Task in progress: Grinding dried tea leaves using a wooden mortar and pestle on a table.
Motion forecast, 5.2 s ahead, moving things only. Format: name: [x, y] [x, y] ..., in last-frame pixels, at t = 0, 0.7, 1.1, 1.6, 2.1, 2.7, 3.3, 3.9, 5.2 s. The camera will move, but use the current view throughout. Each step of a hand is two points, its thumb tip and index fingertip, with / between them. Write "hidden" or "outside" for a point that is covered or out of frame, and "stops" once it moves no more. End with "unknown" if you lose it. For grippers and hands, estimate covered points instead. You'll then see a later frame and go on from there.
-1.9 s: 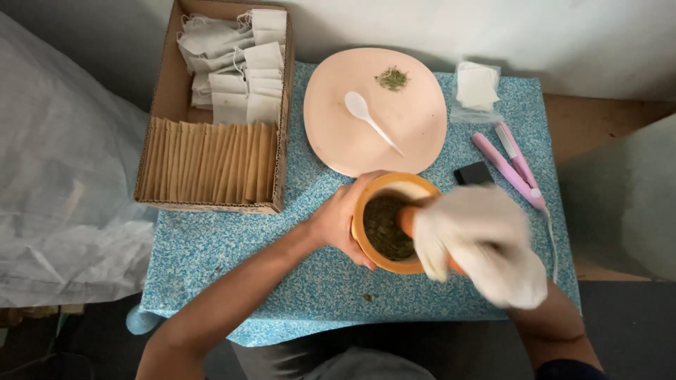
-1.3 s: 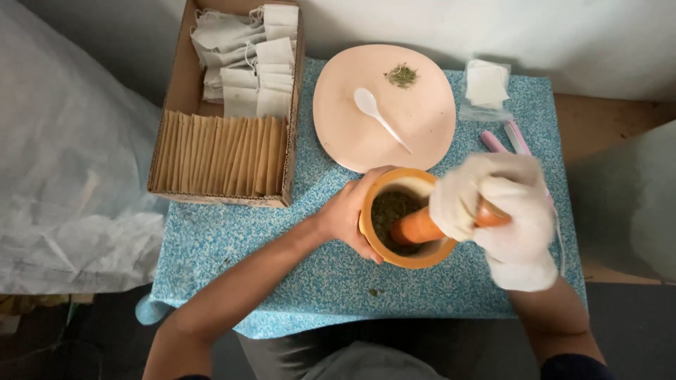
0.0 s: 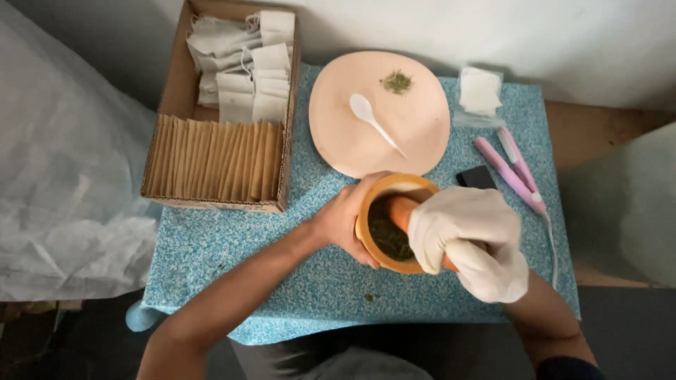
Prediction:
orange wooden pestle: [428, 232] [448, 236] [448, 242] [444, 247] [446, 236] [432, 224] [449, 226] [421, 216] [429, 224]
left hand: [367, 269]/[394, 178] [370, 269]/[394, 175] [377, 266]/[394, 175] [371, 266]/[394, 176] [372, 267]/[395, 175] [369, 268]/[391, 174] [370, 272]/[390, 165] [383, 275]/[384, 168] [375, 265]/[376, 166]
right hand: [434, 235]/[431, 278] [468, 215]/[452, 262] [450, 226]/[455, 265] [453, 228]/[448, 276] [482, 203]/[466, 251] [475, 199]/[441, 243] [527, 199]/[431, 218] [435, 186]/[411, 221] [431, 224]/[428, 239]

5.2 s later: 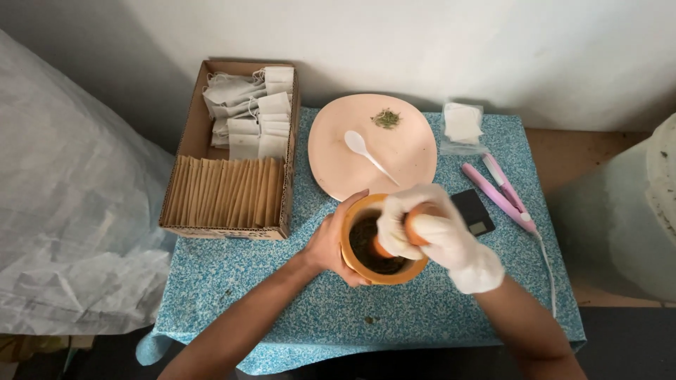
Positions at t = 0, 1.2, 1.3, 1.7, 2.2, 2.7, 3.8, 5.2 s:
orange wooden pestle: [407, 234] [420, 232] [410, 232] [416, 230] [405, 230] [406, 232] [423, 231] [404, 232]
right hand: [405, 232]/[408, 248] [448, 226]/[433, 249] [428, 221]/[418, 246] [423, 221]/[420, 246] [403, 222]/[409, 244] [401, 218]/[407, 241] [427, 218]/[419, 242] [435, 216]/[408, 243]

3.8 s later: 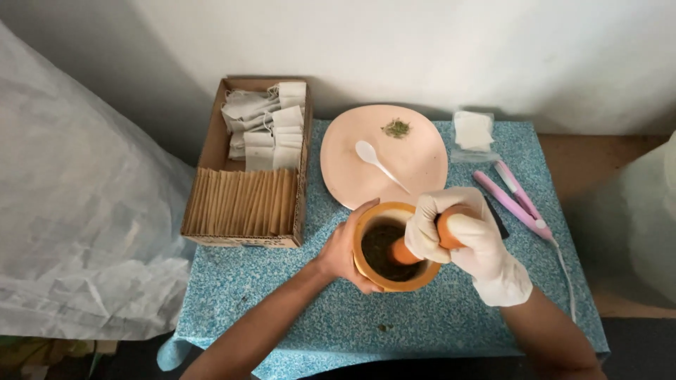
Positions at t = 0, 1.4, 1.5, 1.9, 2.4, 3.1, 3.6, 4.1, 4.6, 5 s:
orange wooden pestle: [431, 239] [412, 240] [414, 237] [409, 240] [406, 251] [409, 238] [409, 244] [409, 244] [399, 253] [410, 245]
right hand: [434, 226]/[428, 249] [441, 224]/[417, 251] [445, 221]/[418, 248] [425, 246]/[409, 260] [388, 255]/[391, 270] [402, 230]/[401, 245] [409, 221]/[404, 250] [436, 223]/[412, 249] [391, 273]/[394, 281] [397, 255]/[403, 271]

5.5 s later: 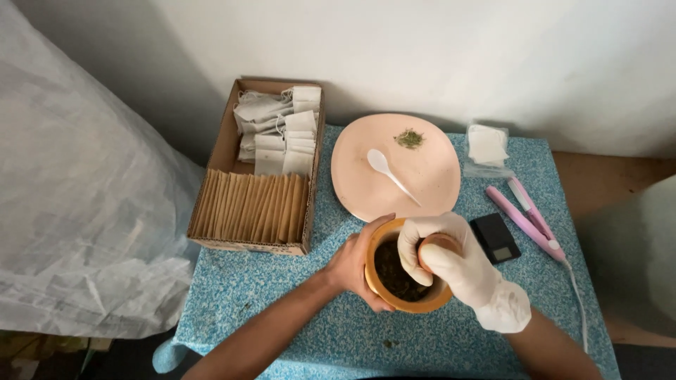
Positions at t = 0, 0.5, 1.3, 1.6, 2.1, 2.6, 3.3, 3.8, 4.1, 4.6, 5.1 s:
orange wooden pestle: [432, 254] [435, 252] [435, 244] [431, 241] [431, 273] [448, 239] [437, 249] [422, 265] [420, 294] [431, 267] [438, 269]
left hand: [393, 305]/[394, 211] [390, 309]/[394, 212] [394, 307]/[397, 213] [395, 308]/[396, 216] [400, 303]/[401, 225] [393, 308]/[395, 226] [396, 308]/[396, 222] [390, 308]/[389, 224] [390, 309]/[394, 225] [393, 306]/[403, 223] [384, 306]/[394, 213]
right hand: [413, 257]/[414, 273] [419, 245]/[415, 269] [446, 210]/[429, 238] [464, 185]/[443, 211] [461, 283]/[430, 299] [447, 220]/[448, 239] [469, 221]/[447, 245] [448, 258]/[415, 304] [443, 252]/[455, 288] [436, 267]/[450, 295] [483, 236]/[465, 270]

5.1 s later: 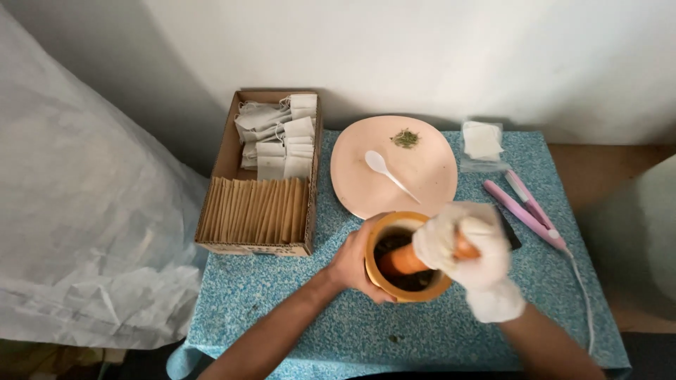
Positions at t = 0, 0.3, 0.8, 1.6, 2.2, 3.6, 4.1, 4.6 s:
orange wooden pestle: [431, 253] [434, 250] [425, 233] [438, 241] [437, 240] [429, 244] [422, 247] [421, 252]
right hand: [470, 218]/[457, 254] [470, 217]/[451, 250] [455, 187]/[439, 220] [432, 225]/[432, 254] [427, 229]/[429, 255] [444, 209]/[434, 248] [459, 219]/[433, 253] [420, 239]/[421, 276]

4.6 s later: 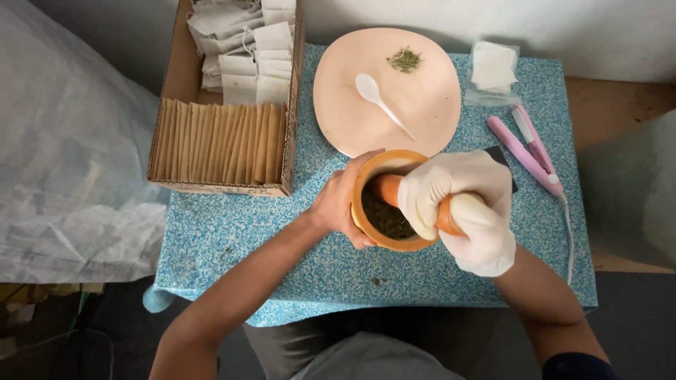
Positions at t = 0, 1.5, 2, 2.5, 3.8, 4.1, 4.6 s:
orange wooden pestle: [426, 203] [433, 186] [441, 197] [438, 193] [427, 195] [431, 192] [418, 191]
left hand: [359, 243]/[372, 150] [372, 238]/[377, 146] [373, 240]/[382, 147] [371, 242]/[383, 141] [366, 241]/[381, 143] [365, 241]/[380, 143] [360, 241]/[376, 145]
right hand: [428, 187]/[421, 230] [447, 158]/[452, 195] [465, 167]/[463, 198] [478, 152]/[457, 197] [469, 160]/[444, 200] [480, 155]/[455, 200] [444, 173]/[438, 214]

